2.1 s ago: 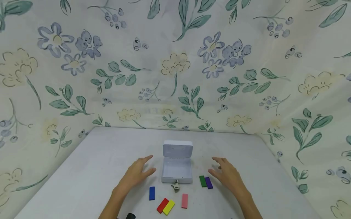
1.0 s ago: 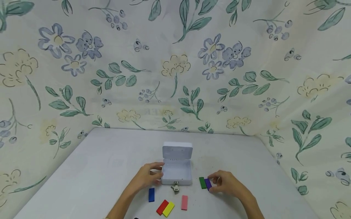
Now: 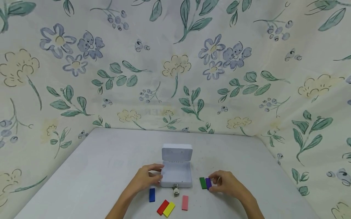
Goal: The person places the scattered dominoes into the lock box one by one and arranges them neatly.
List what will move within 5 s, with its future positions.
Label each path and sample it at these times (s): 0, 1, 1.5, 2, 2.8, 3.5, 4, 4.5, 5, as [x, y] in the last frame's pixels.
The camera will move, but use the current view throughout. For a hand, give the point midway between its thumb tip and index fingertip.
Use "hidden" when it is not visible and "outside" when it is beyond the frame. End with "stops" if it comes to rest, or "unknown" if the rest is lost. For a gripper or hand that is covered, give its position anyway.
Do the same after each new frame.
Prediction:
purple domino: [208, 184] [208, 179] [202, 176] [195, 171] [187, 170] [176, 169] [170, 170] [167, 172] [165, 173]
right hand: [205, 185] [204, 180] [199, 178] [192, 173] [184, 172] [172, 170] [167, 171] [164, 173] [162, 174]

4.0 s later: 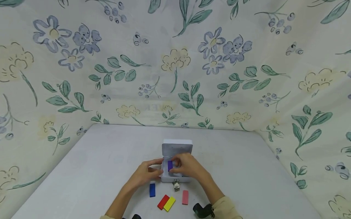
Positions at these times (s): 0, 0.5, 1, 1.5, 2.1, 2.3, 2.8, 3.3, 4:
right hand: [167, 167] [164, 169] [162, 170] [162, 171] [162, 171] [162, 170] [164, 169] [170, 168] [181, 170]

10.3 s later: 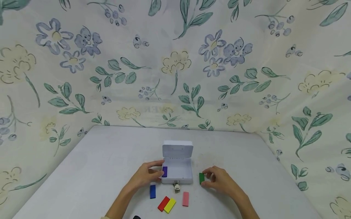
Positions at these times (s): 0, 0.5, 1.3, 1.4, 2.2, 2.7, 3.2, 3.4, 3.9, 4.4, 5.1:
green domino: [202, 178] [200, 178] [197, 170] [197, 169] [189, 167] [184, 167] [178, 167] [177, 167] [173, 168] [171, 169] [170, 171]
right hand: [198, 179] [197, 178] [194, 172] [193, 170] [187, 168] [181, 168] [175, 169] [174, 169] [170, 169] [168, 170] [166, 172]

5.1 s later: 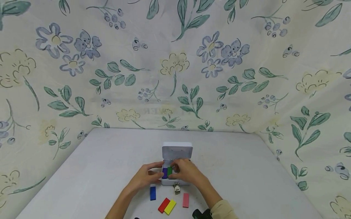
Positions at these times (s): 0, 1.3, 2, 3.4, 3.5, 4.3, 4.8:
right hand: [166, 173] [166, 174] [166, 172] [178, 189] [179, 190] [182, 197] [182, 200]

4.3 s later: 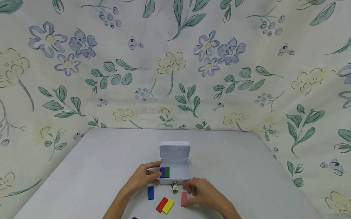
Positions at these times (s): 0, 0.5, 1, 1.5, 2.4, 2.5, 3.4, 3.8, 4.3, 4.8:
pink domino: [184, 199] [184, 199] [184, 198] [184, 198] [184, 195] [183, 193] [180, 171] [177, 167] [176, 168] [173, 166]
right hand: [180, 196] [180, 199] [181, 200] [180, 200] [179, 196] [178, 195] [177, 173] [174, 169] [173, 170] [170, 167]

